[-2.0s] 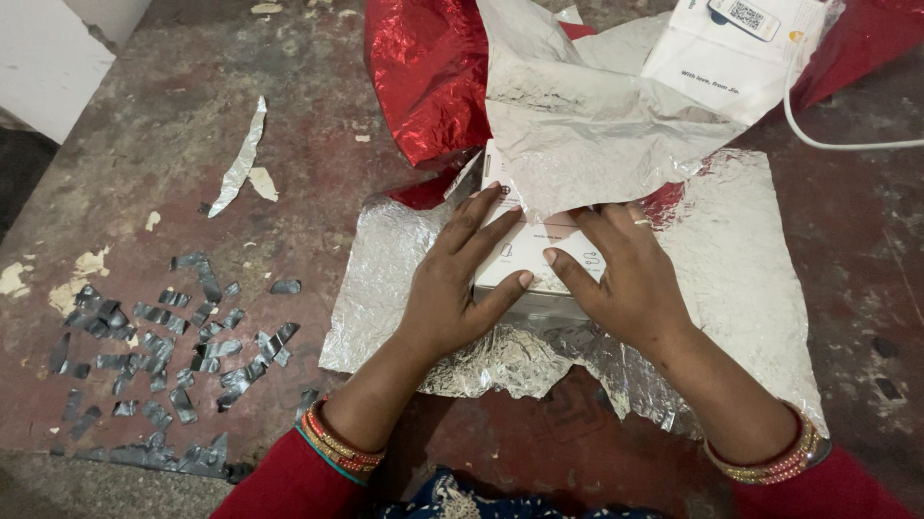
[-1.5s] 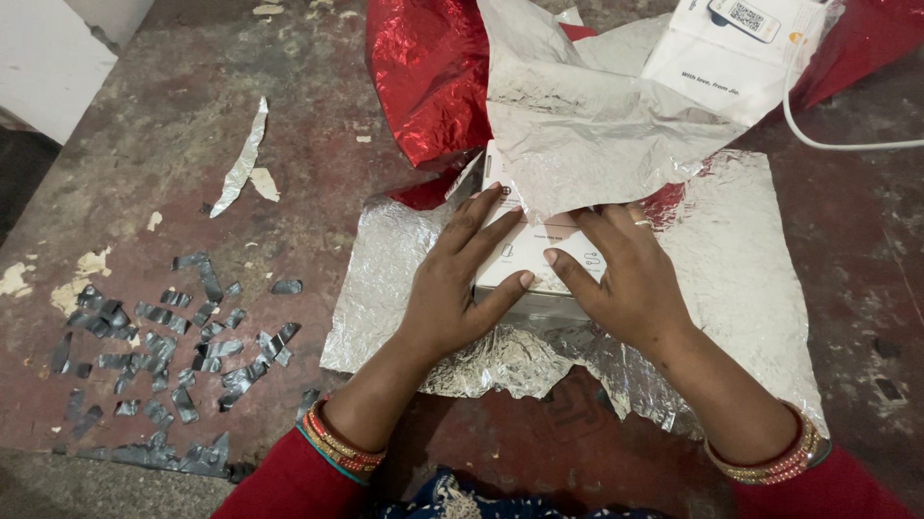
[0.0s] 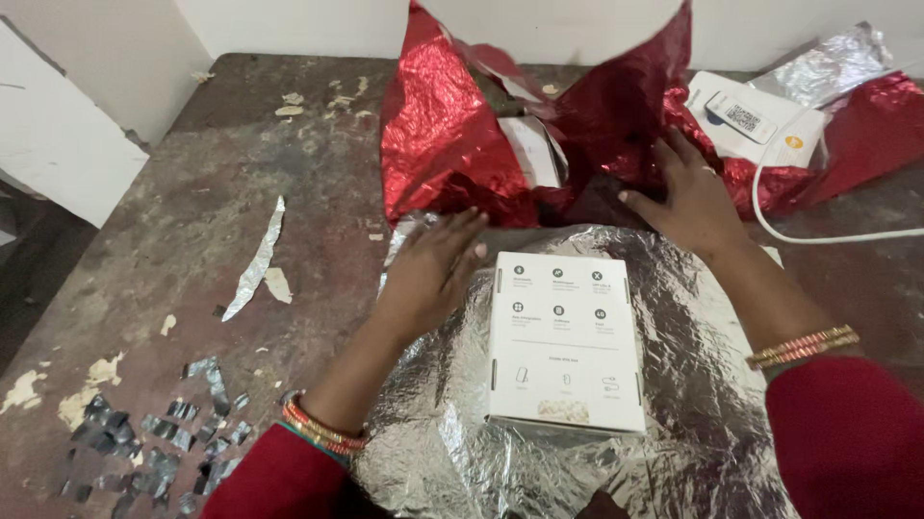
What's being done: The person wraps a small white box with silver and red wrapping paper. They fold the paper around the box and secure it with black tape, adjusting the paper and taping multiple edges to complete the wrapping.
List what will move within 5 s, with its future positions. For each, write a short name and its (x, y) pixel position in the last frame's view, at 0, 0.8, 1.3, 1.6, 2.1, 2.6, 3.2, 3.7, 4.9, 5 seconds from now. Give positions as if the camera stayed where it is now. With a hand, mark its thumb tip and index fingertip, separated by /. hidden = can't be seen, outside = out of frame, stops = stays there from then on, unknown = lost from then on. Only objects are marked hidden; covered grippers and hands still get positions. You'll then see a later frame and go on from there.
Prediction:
small white box with printed icons: (563, 343) (563, 343) (563, 343) (563, 343) (570, 360) (571, 372) (564, 365) (547, 364) (570, 370) (569, 370)
flat silver and red wrapping sheet: (621, 382) (591, 387) (592, 384) (579, 393) stops
crumpled red and silver wrapping paper: (570, 137) (567, 264) stops
left hand: (480, 251)/(482, 214) (382, 358)/(327, 300) (390, 397)/(349, 321) (420, 407)/(386, 326) (523, 478)/(485, 367) (521, 464)/(489, 369) (501, 429)/(475, 362) (499, 441)/(429, 357) (553, 459)/(495, 370) (551, 459)/(490, 368)
right hand: (627, 200)/(662, 142) (690, 400)/(701, 336) outside/(628, 405) (644, 454)/(655, 351) (640, 451)/(636, 367) (648, 444)/(640, 389) (646, 454)/(634, 394) (631, 447)/(630, 380) (606, 361)/(637, 299) (606, 367)/(638, 303)

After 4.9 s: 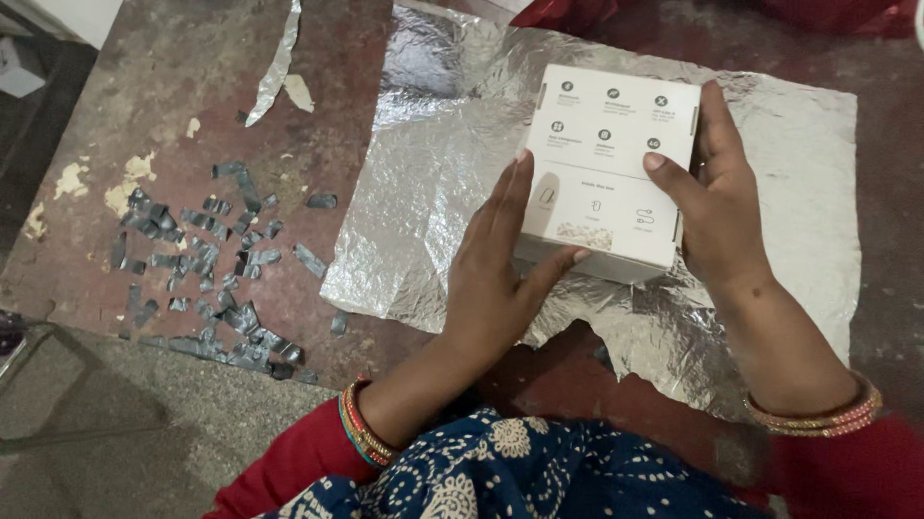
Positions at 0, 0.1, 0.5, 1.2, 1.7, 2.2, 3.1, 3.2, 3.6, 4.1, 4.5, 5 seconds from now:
small white box with printed icons: (609, 167) (608, 168) (597, 162) (570, 166) (549, 163) stops
left hand: (579, 257)/(522, 157) (577, 257)/(517, 155) (567, 252)/(517, 157) (540, 255)/(477, 152) (513, 268)/(459, 179) (501, 339)/(499, 314) (488, 283)/(439, 206) (499, 292)/(455, 213) (501, 297)/(457, 229) (497, 332)/(463, 270) (487, 328)/(491, 315) (502, 270)/(490, 264)
right hand: (652, 162)/(703, 89) (651, 168)/(704, 93) (632, 189)/(685, 96) (591, 239)/(646, 127) (591, 251)/(648, 134) (627, 339)/(632, 289) (582, 293)/(634, 187) (581, 297)/(629, 186) (583, 307)/(624, 196) (636, 303)/(681, 203) (605, 347)/(614, 288) (567, 305)/(575, 277)

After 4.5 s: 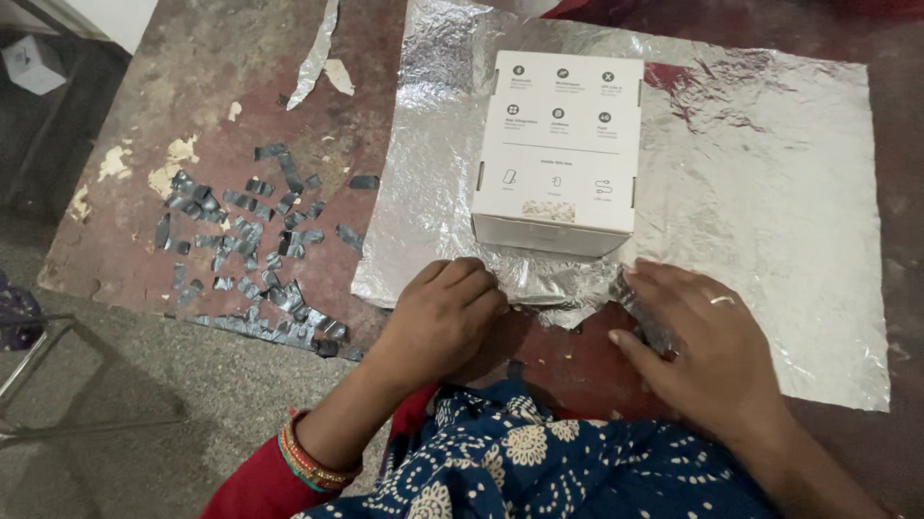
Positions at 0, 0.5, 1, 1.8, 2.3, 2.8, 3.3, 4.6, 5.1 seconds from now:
flat silver and red wrapping sheet: (635, 195) (634, 197) (634, 180) (631, 180) (631, 184) (651, 161) (658, 155) (636, 164) (627, 177)
left hand: (496, 314)/(501, 301) (513, 255)/(501, 248) (534, 249)/(534, 210) (521, 231)/(517, 223) (527, 225)/(517, 214) (486, 13)/outside (467, 48)/(472, 40) (540, 112)/(551, 58) (551, 259)/(548, 207)
right hand: (617, 337)/(629, 277) (579, 293)/(588, 264) (624, 253)/(647, 255) (623, 256)/(643, 253) (626, 248)/(644, 211) (618, 249)/(606, 215) (624, 262)/(610, 227) (622, 250)/(609, 219) (615, 256)/(621, 215)

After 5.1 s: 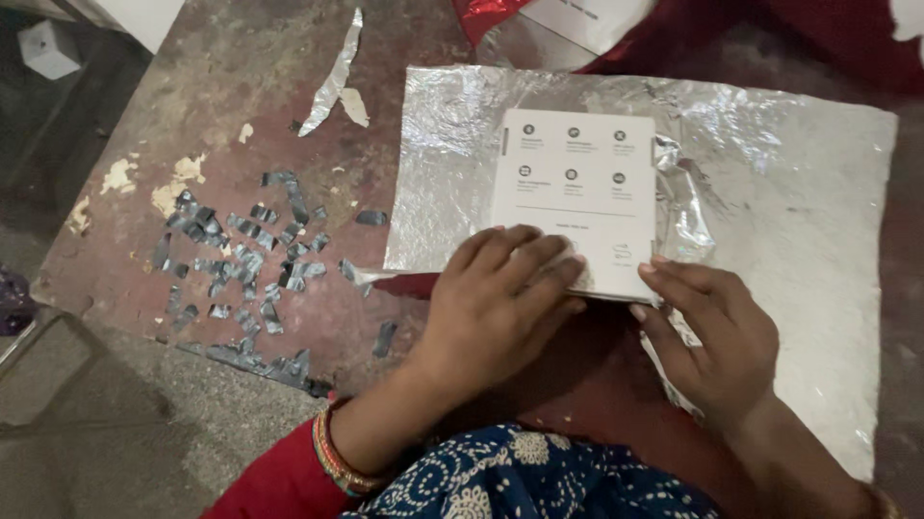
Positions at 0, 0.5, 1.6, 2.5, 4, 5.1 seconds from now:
flat silver and red wrapping sheet: (657, 238) (661, 253) (643, 240) (649, 243) (648, 257) hidden
left hand: (577, 311)/(577, 261) (604, 321)/(586, 263) (607, 301)/(602, 254) (609, 300)/(605, 249) (611, 291)/(593, 273) (288, 376)/(285, 354)
right hand: (636, 309)/(645, 270) (629, 310)/(640, 297) (623, 318)/(637, 302) (622, 327)/(643, 316) (635, 319)/(640, 299) unknown

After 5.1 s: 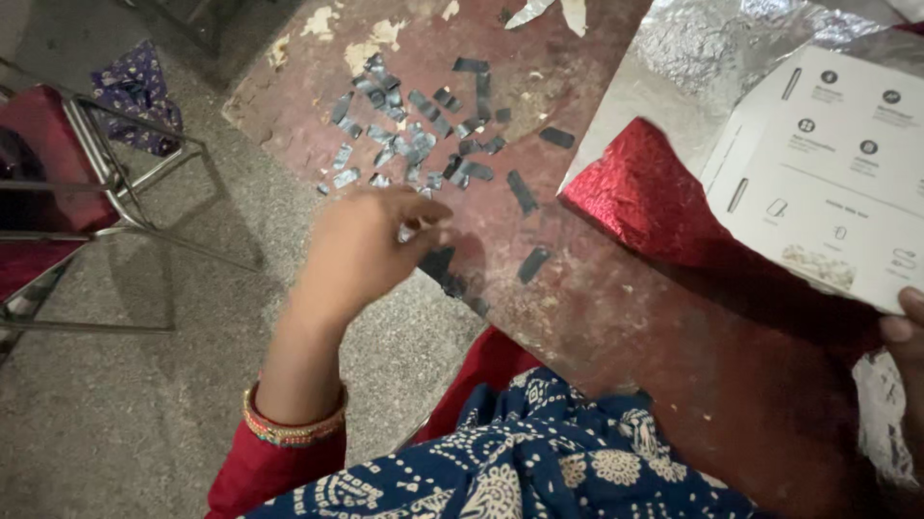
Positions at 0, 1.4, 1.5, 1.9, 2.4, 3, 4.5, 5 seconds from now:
flat silver and red wrapping sheet: hidden (904, 223) (914, 224) outside outside outside (754, 159) (734, 169)
black tape piece: (422, 226) (654, 299) (719, 293) (761, 237) (750, 236) (759, 223) (778, 242) (778, 242)
left hand: (448, 234)/(449, 214) (650, 306)/(660, 282) (700, 304)/(719, 275) (757, 246)/(785, 206) (725, 262)/(751, 231) (744, 264)/(767, 226) (430, 213)/(439, 199) (445, 236)/(442, 229)

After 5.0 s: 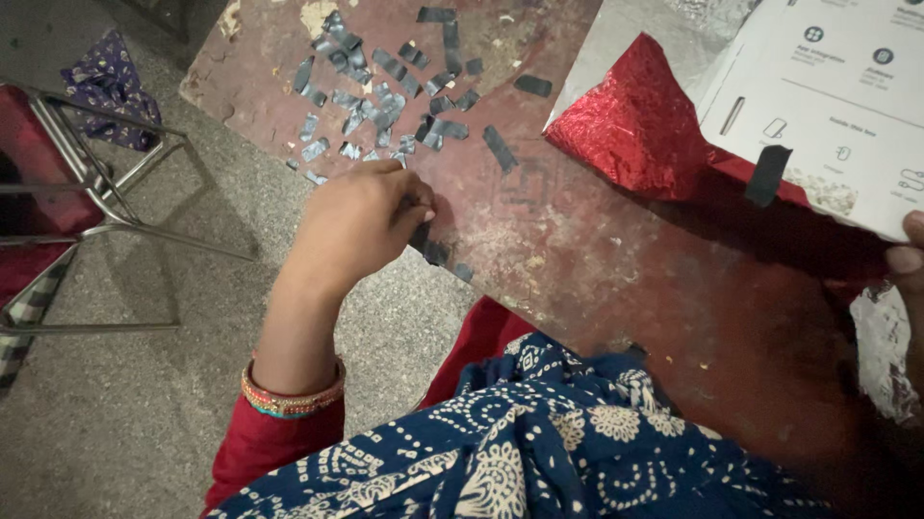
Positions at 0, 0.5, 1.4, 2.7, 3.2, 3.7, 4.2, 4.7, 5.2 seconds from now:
flat silver and red wrapping sheet: (729, 101) (739, 116) (724, 111) hidden outside outside outside outside outside
black tape piece: (462, 271) (462, 271) (467, 263) (472, 269) (528, 293) (866, 236) (863, 226) (871, 236) (848, 228)
left hand: (421, 212)/(417, 205) (455, 261)/(457, 232) (458, 269)/(462, 259) (465, 286)/(474, 267) (509, 300)/(516, 290) (839, 252)/(839, 233) (847, 225)/(858, 192) (845, 233)/(851, 215) (837, 245)/(859, 189)

